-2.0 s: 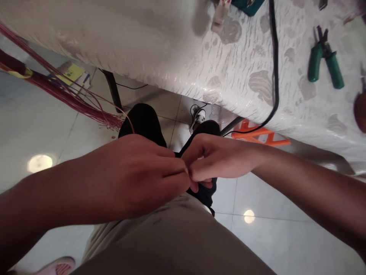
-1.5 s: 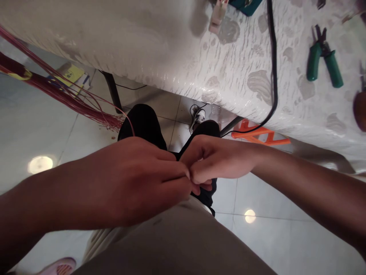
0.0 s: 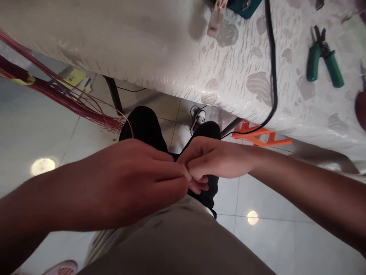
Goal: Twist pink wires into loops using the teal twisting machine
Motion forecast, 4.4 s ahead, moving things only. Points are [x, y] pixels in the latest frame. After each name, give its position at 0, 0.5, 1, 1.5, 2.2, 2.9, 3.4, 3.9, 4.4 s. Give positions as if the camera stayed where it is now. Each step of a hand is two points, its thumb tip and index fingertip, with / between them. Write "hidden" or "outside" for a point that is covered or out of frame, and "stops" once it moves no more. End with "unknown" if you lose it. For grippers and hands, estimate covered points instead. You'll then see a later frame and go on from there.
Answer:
single pink wire strand: [131, 128] [131, 125] [186, 168] [196, 171] [173, 149] [201, 43] [204, 45] [205, 40] [205, 41]
left hand: [177, 185]/[163, 197] [171, 176]/[171, 186] [178, 163]/[177, 177] [185, 168]/[185, 183] [193, 90]/[196, 113] [193, 52]/[199, 63] [199, 48]/[201, 62] [200, 42]/[203, 59] [199, 43]/[201, 60]
right hand: [193, 179]/[202, 192] [185, 179]/[196, 196] [200, 163]/[189, 160] [213, 168]/[210, 187] [247, 52]/[249, 52] outside outside/[213, 3] [244, 2]/outside outside

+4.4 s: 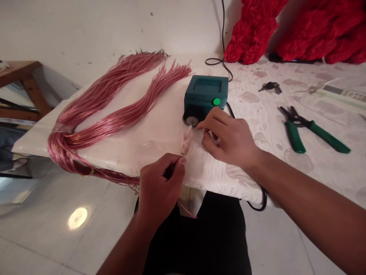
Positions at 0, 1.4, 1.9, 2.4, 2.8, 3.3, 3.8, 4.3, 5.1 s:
single pink wire strand: [184, 157] [153, 248] hidden hidden hidden hidden hidden hidden hidden
left hand: [180, 161]/[184, 167] outside/[149, 266] unknown
right hand: [208, 133]/[199, 130] outside outside unknown

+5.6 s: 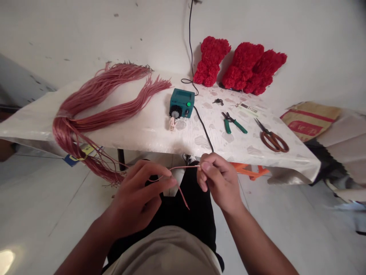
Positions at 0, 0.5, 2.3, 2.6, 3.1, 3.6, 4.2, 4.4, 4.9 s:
single pink wire strand: [178, 167] [186, 175] [179, 190] [180, 192] [181, 182] [141, 130] [147, 122] [149, 119] [152, 118]
left hand: [156, 185]/[176, 185] [183, 198]/[199, 198] unknown
right hand: [201, 163]/[201, 175] [190, 165]/[192, 178] [185, 195]/[182, 196] [185, 192]/[181, 195] [189, 181]/[186, 186] [195, 114]/[196, 120] [197, 106]/[198, 111] stops

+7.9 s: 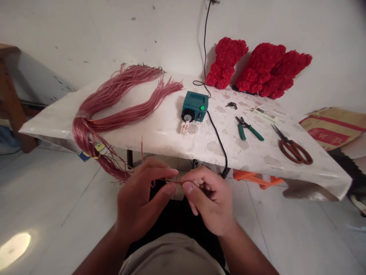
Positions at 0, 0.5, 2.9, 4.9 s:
single pink wire strand: [177, 182] [181, 173] hidden hidden
left hand: [174, 182]/[180, 176] [174, 200]/[195, 199] unknown
right hand: [183, 183]/[182, 187] [183, 198]/[183, 206] unknown

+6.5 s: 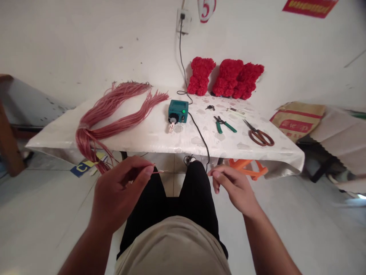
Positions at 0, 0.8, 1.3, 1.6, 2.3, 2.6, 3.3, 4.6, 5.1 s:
single pink wire strand: [157, 172] [155, 161] [159, 169] [161, 168] [169, 162] [170, 164] [171, 166] [173, 164] [173, 162]
left hand: [149, 168]/[152, 169] [150, 161]/[152, 160] [153, 164]/[156, 165] [157, 163]/[158, 165] [164, 166]/[167, 168] [165, 166]/[168, 167] [167, 166]/[169, 170] [168, 165]/[170, 169] [166, 162]/[168, 167]
right hand: [213, 170]/[210, 178] [194, 169]/[193, 176] [191, 169]/[190, 176] [186, 169]/[186, 177] [169, 163]/[167, 160] [171, 163]/[170, 166] [174, 165]/[171, 166] [174, 163]/[174, 165] [176, 162]/[175, 162]

